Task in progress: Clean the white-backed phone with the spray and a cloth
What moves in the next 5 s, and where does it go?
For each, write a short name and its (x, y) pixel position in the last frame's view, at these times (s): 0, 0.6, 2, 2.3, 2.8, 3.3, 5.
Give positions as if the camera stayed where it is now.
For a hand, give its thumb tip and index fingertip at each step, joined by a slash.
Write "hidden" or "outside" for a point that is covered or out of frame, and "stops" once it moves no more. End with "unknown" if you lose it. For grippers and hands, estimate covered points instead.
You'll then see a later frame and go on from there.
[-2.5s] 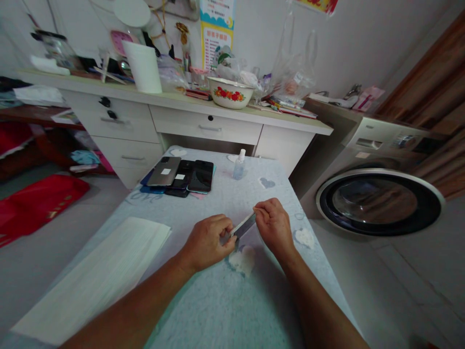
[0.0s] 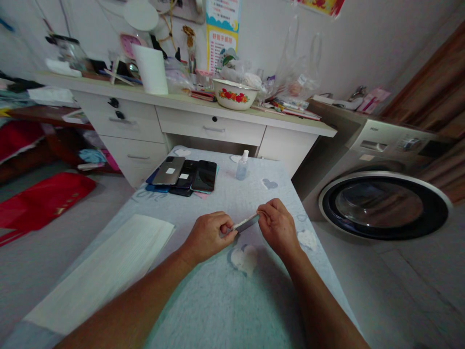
left hand: (232, 232)/(231, 233) (233, 231)/(230, 232) (228, 230)/(228, 232) (229, 230)/(228, 232) (229, 230)/(228, 233) (230, 230)/(229, 232) (225, 225)/(223, 227)
right hand: (261, 213)/(256, 213) (245, 225)/(237, 224) (268, 208)/(262, 209) (261, 214)/(254, 212) (251, 219)/(244, 219) (269, 206)/(264, 206) (268, 212)/(261, 212)

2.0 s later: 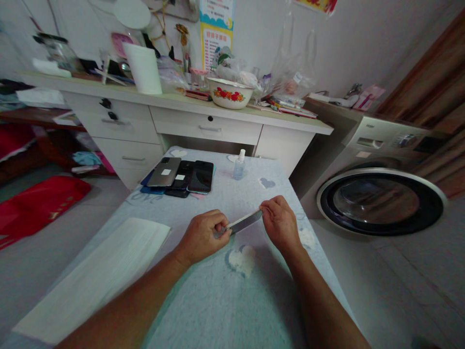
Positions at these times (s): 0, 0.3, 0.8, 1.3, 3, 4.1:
right hand: (265, 208)/(259, 208) (258, 214)/(251, 212) (249, 219)/(241, 219) (267, 205)/(261, 206) (266, 211)/(259, 211) (266, 214)/(258, 214)

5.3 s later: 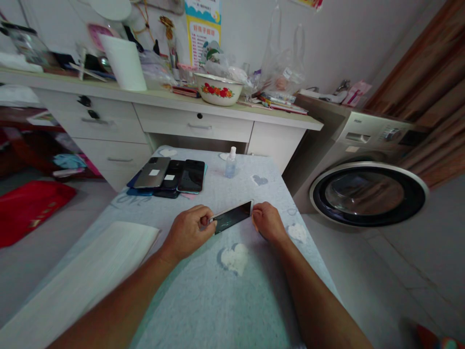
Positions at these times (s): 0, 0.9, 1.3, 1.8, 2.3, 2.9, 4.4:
small orange cloth: (255, 223) (256, 219) (258, 211) hidden hidden hidden (245, 219)
left hand: (212, 223)/(210, 226) (213, 223)/(212, 225) (212, 217)/(215, 215) (223, 226)/(222, 222) (220, 226)/(225, 222) (219, 224)/(224, 222) (223, 225)/(226, 218)
right hand: (258, 214)/(253, 221) (258, 208)/(252, 205) (260, 201)/(256, 199) (253, 208)/(246, 203) (253, 208)/(245, 202) (243, 223)/(231, 212) (250, 207)/(246, 203)

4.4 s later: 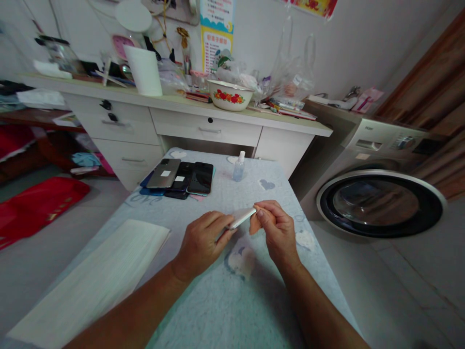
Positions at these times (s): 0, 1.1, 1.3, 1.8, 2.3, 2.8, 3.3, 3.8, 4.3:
white-backed phone: (239, 219) (238, 224) (239, 222) (239, 219) (239, 220) (241, 221) (241, 215) (238, 222) (232, 226)
left hand: (232, 229)/(235, 221) (232, 232)/(235, 229) (234, 232)/(234, 231) (231, 232)/(231, 234) (232, 235)/(230, 238) (231, 237)/(229, 239) (229, 235)/(225, 240) stops
right hand: (259, 212)/(255, 208) (255, 219)/(248, 211) (253, 220)/(245, 212) (244, 226)/(235, 220) (246, 224)/(236, 219) (253, 214)/(246, 209) (239, 231)/(228, 230) (251, 216)/(244, 212) (239, 228)/(230, 225)

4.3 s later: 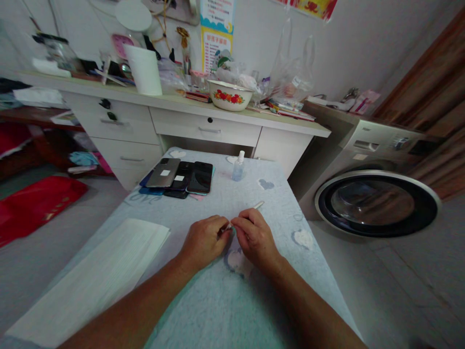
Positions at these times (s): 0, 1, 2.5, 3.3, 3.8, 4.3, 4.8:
white-backed phone: (232, 225) (236, 222) (238, 219) stops
left hand: (228, 230)/(226, 235) (228, 230)/(226, 235) (230, 227)/(230, 230) (222, 228)/(224, 231) (223, 226)/(223, 229) (221, 220)/(224, 221) (221, 219)/(223, 219)
right hand: (238, 227)/(229, 224) (246, 218)/(238, 215) (249, 214)/(241, 211) (262, 204)/(258, 202) (260, 207)/(257, 205) (262, 205)/(260, 204) (261, 207)/(256, 207)

